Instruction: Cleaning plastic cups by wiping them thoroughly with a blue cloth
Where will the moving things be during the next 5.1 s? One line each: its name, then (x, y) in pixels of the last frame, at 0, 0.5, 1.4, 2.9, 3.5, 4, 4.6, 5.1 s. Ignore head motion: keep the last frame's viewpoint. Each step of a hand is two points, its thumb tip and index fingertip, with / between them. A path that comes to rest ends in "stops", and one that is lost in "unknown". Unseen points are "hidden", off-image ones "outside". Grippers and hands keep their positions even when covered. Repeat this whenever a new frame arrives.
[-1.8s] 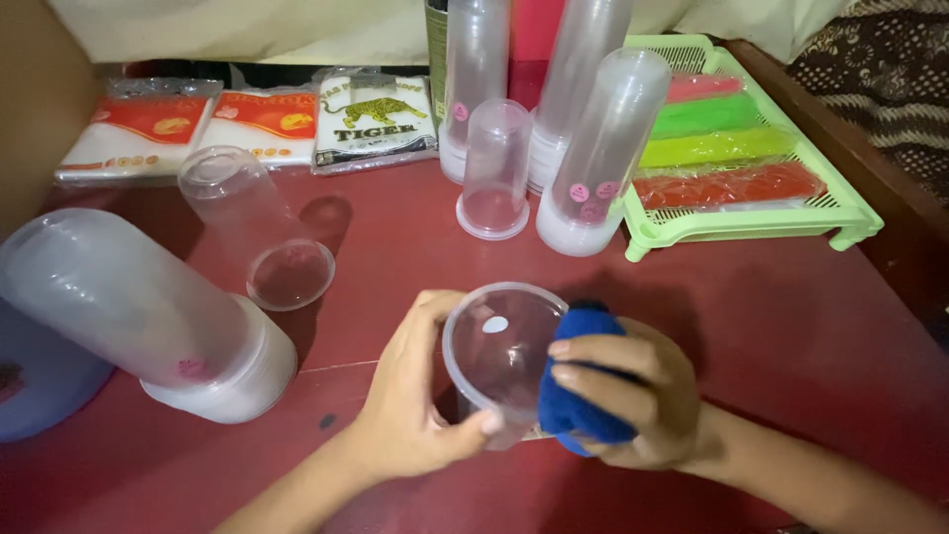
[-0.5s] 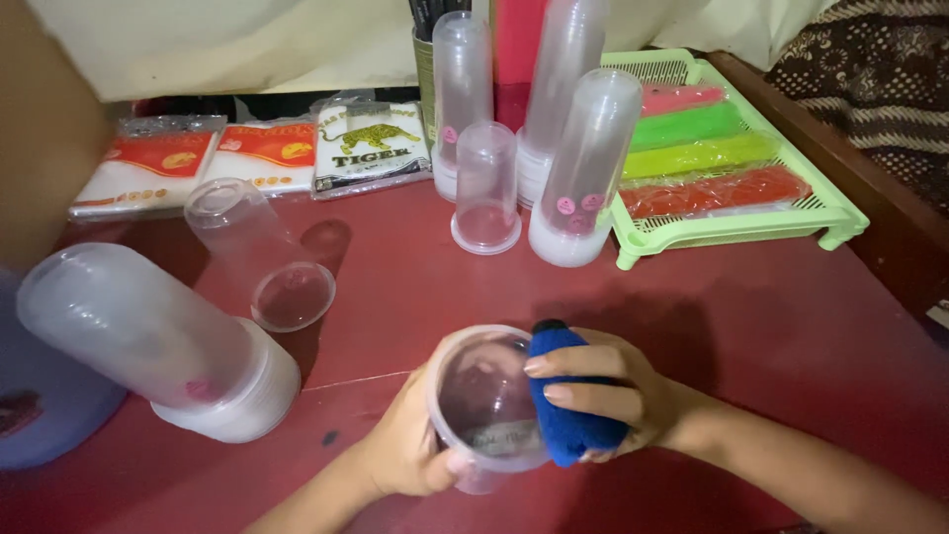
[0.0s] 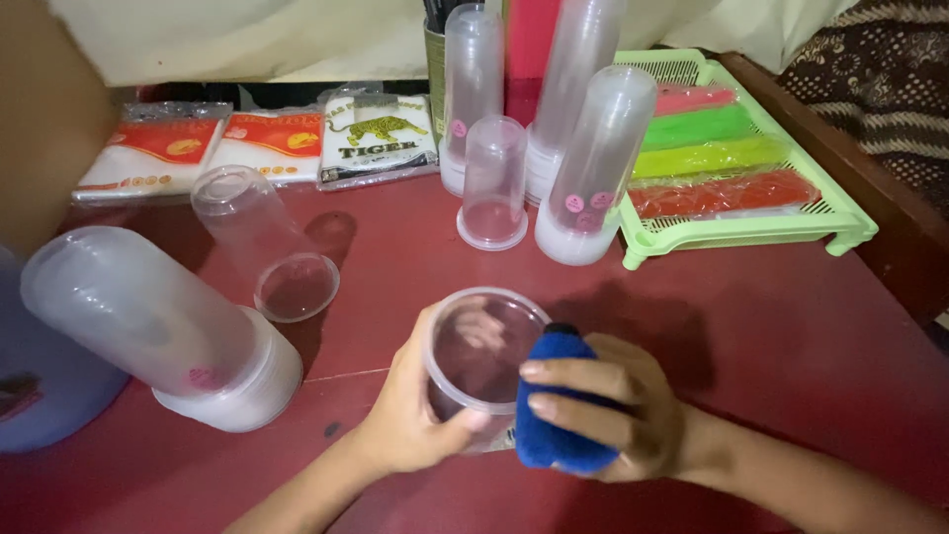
blue cloth: (566, 403) (564, 362) (573, 375) (520, 394) (507, 397) (519, 392) (511, 385) (506, 403)
clear plastic cup with pink sticker: (482, 368) (479, 363) (462, 403) (443, 329) (424, 318) (409, 307) (393, 301) (376, 287)
left hand: (494, 415)/(482, 306) (452, 331)/(487, 287) (428, 332)/(500, 325) (381, 286)/(446, 322) (357, 279)/(429, 308) (337, 269)/(418, 294) (309, 270)/(409, 273) (288, 264)/(377, 266)
right hand: (547, 454)/(547, 402) (554, 378)/(544, 325) (572, 339)/(542, 296) (495, 431)/(490, 423) (489, 426)/(476, 419) (492, 412)/(482, 410) (493, 404)/(476, 399) (501, 456)/(447, 418)

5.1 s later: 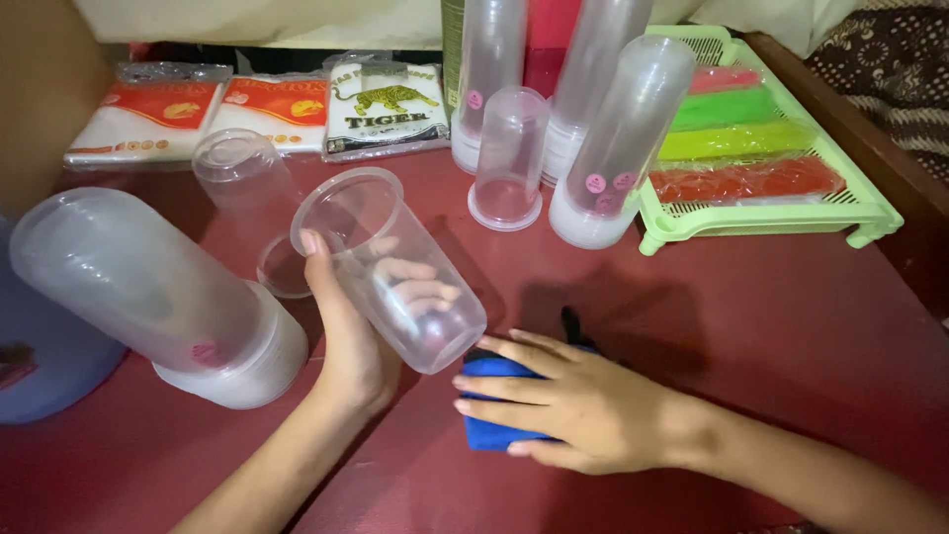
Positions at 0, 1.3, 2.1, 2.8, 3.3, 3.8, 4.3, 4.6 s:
blue cloth: (522, 395) (536, 393) (551, 393) stops
clear plastic cup with pink sticker: (391, 270) (409, 279) (509, 252) (566, 282) (494, 248) (96, 126) (100, 204) (112, 260)
left hand: (301, 242)/(392, 247) (328, 243)/(415, 250) (448, 281)/(411, 190) (497, 326)/(459, 305) outside (44, 319)/(64, 213) outside outside
right hand: (517, 449)/(463, 409) (506, 462)/(463, 394) (590, 278)/(560, 261) (541, 346)/(533, 257) (507, 257)/(489, 253) (54, 123)/(72, 12) (83, 296)/(97, 178) (120, 333)/(101, 218)

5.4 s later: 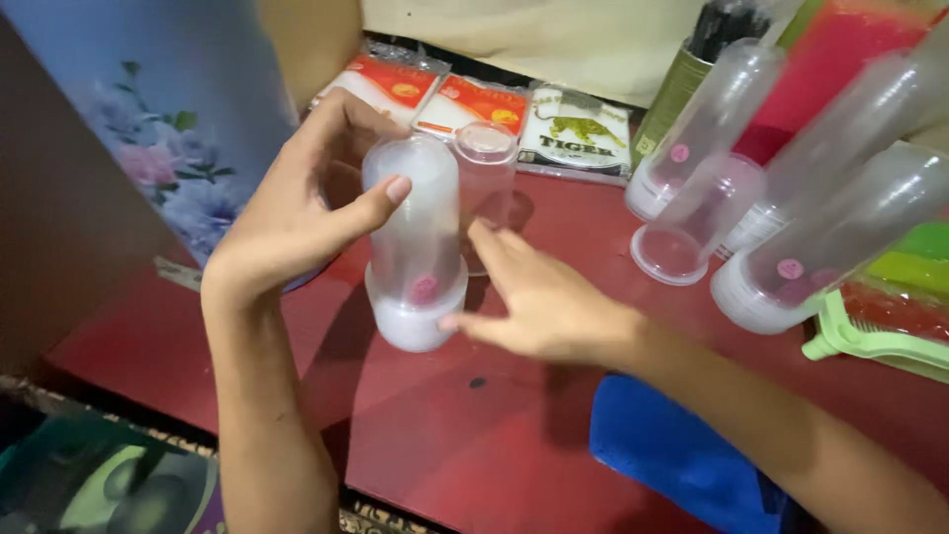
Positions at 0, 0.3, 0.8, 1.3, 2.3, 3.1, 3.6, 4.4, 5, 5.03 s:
clear plastic cup with pink sticker: (700, 218) (700, 218) (700, 218) (706, 199) (707, 180) (707, 178) (784, 114) (801, 193) (662, 237) (660, 235)
left hand: (411, 171)/(402, 138) (447, 178)/(408, 76) (694, 294)/(652, 225) (683, 261)/(642, 224) (700, 270)/(664, 186) (698, 266)/(662, 192) (680, 290)/(657, 205) (736, 344)/(657, 193) (643, 276)/(590, 170) (642, 271)/(594, 172)
right hand: (445, 324)/(472, 248) (585, 451)/(563, 372) (656, 434)/(641, 380) (704, 230)/(743, 174) (711, 165)/(774, 125) (714, 164)/(769, 117) (789, 126)/(892, 57) (847, 195)/outside (669, 422)/(707, 299) (666, 448)/(701, 307)

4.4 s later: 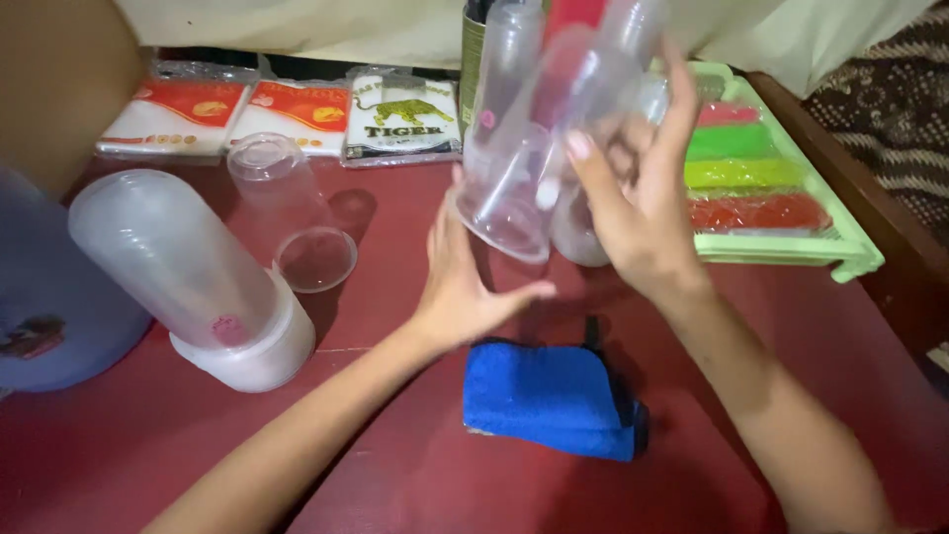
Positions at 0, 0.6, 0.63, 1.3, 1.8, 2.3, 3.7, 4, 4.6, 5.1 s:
blue cloth: (549, 399) (549, 399) (549, 399) (547, 388) (552, 354) (562, 338) (507, 450) (524, 422) (526, 452) (535, 413)
clear plastic cup with pink sticker: (546, 145) (452, 214) (448, 214) (429, 285) (469, 313) (478, 337) (490, 346) (495, 350) (502, 346) (497, 354)
left hand: (551, 292)/(446, 172) (444, 257)/(364, 168) (440, 253)/(367, 169) (377, 230)/(448, 233) (446, 266)/(465, 255) (480, 286)/(482, 240) (479, 288)/(500, 312) (465, 288)/(519, 306) (479, 291)/(516, 320) (467, 286)/(521, 311)
right hand: (572, 140)/(656, 53) (509, 382)/(520, 258) (514, 406)/(516, 267) (543, 399)/(507, 342) (561, 384)/(553, 325) (602, 340)/(547, 326) (516, 481)/(478, 459) (527, 450)/(490, 413) (537, 495)/(488, 453) (557, 446)/(495, 411)

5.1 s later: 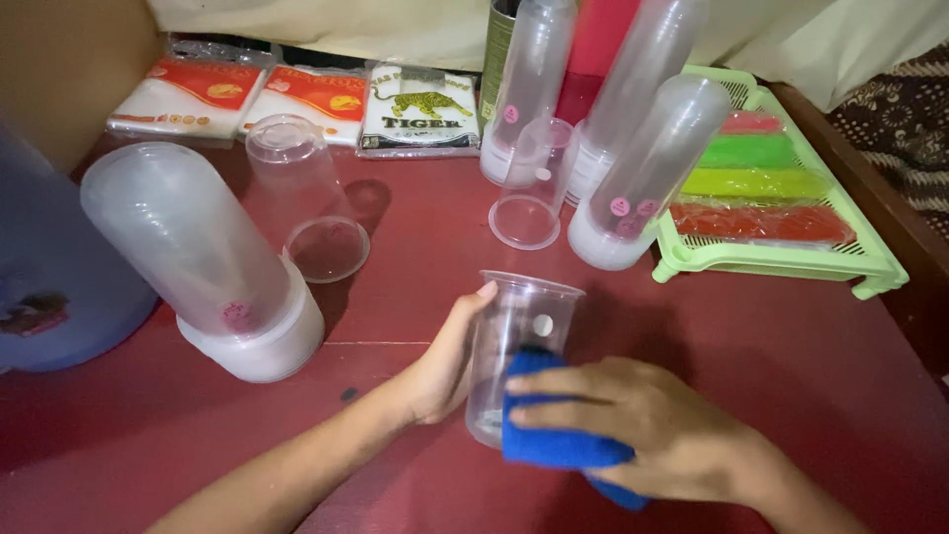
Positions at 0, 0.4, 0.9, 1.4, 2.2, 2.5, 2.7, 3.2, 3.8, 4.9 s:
blue cloth: (560, 421) (591, 390) (566, 471) (566, 394) (575, 381) (526, 475) (556, 434) (540, 444) (551, 425) (563, 414)
left hand: (492, 285)/(546, 314) (519, 315)/(524, 317) (477, 279)/(531, 317) (515, 306)/(525, 305) (520, 309)/(531, 312) (490, 281)/(546, 324) (509, 300)/(517, 293) (527, 322)/(509, 298) (511, 297)/(504, 288) (493, 287)/(498, 275)
right hand: (580, 457)/(520, 418) (590, 422)/(552, 381) (579, 510)/(529, 481) (575, 421)/(531, 390) (575, 398)/(532, 377) (572, 530)/(489, 482) (572, 455)/(518, 440) (553, 486)/(505, 452) (554, 463)/(522, 425) (575, 438)/(537, 418)

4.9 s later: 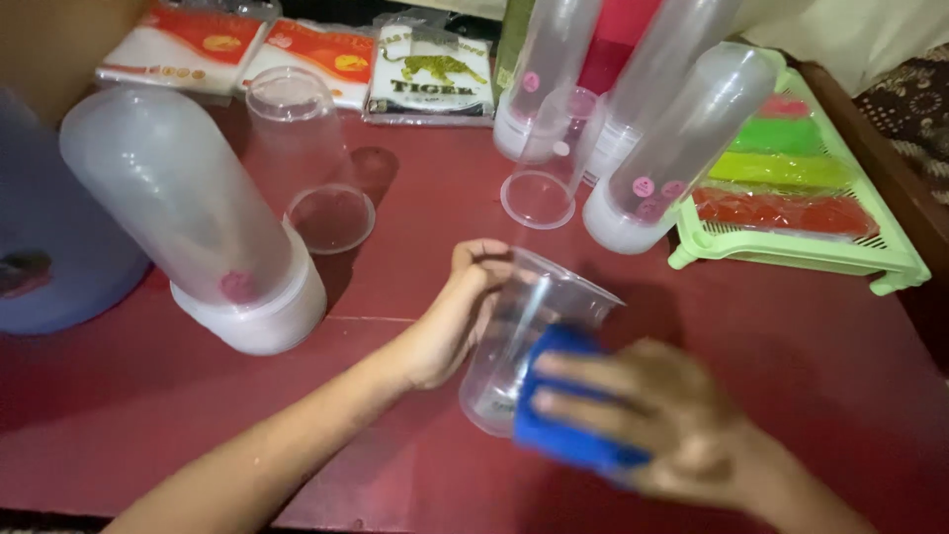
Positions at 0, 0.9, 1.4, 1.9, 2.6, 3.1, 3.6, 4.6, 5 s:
blue cloth: (574, 403) (589, 361) (591, 363) (589, 370) (585, 369) (632, 384) (567, 406) (557, 393) (550, 388)
clear plastic cup with pink sticker: (531, 341) (521, 339) (516, 336) (532, 333) (529, 342) (510, 318) (528, 340) (531, 330) (524, 309)
left hand: (502, 269)/(506, 256) (527, 285)/(534, 246) (512, 282)/(538, 241) (511, 259)/(542, 219) (537, 301)/(544, 248) (483, 232)/(542, 252) (504, 257)/(526, 258) (518, 273)/(528, 237) (537, 317)/(528, 238)
right hand: (585, 427)/(547, 408) (576, 389)/(563, 361) (585, 386)/(566, 367) (583, 392)/(565, 377) (584, 397)/(561, 377) (609, 441)/(621, 390) (567, 435)/(541, 413) (551, 385)/(521, 392) (548, 384)/(515, 392)

